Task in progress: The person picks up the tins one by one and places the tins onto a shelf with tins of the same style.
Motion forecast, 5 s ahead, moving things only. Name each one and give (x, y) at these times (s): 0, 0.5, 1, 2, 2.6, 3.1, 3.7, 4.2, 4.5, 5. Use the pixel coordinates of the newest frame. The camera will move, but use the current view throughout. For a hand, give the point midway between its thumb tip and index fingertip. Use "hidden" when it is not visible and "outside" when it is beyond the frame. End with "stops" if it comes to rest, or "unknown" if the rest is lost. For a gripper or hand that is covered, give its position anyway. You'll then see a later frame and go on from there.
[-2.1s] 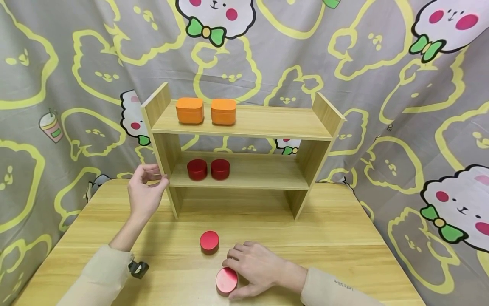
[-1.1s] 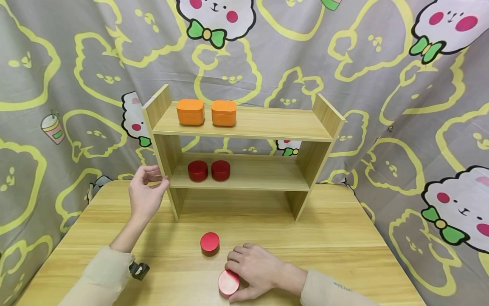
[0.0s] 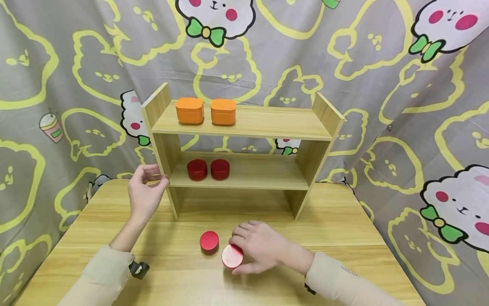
round red tin: (232, 258) (235, 244) (238, 231) (240, 211) (240, 196) (240, 185) (240, 178) (241, 174) stops
right hand: (232, 260) (235, 246) (238, 234) (240, 215) (240, 199) (240, 188) (242, 180) (242, 176) stops

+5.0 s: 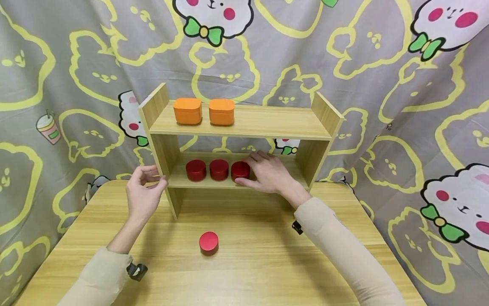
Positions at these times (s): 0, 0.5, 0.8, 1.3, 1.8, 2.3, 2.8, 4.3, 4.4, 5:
right hand: (241, 174) (242, 173) (241, 172) (241, 171) (246, 177) (249, 187) (244, 198) (215, 241) (214, 241) (211, 243)

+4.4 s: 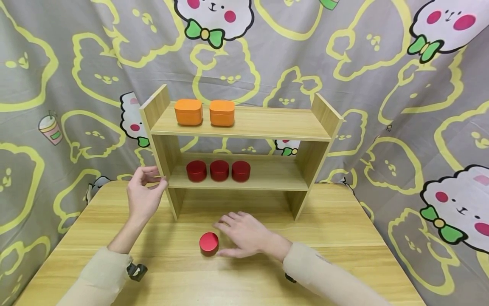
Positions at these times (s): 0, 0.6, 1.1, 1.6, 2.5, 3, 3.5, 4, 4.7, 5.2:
round red tin: (209, 243) (209, 243) (209, 243) (209, 244) (215, 245) (225, 242) (233, 239) (239, 234) (245, 230) (250, 223)
right hand: (214, 242) (211, 244) (210, 246) (209, 246) (214, 249) (224, 246) (233, 242) (238, 238) (244, 234) (249, 227)

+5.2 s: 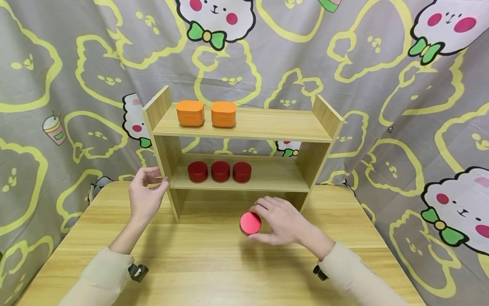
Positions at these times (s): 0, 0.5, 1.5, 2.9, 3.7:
round red tin: (251, 224) (256, 215) (264, 191) (263, 179) (263, 176)
right hand: (250, 227) (256, 218) (263, 193) (264, 180) (263, 176)

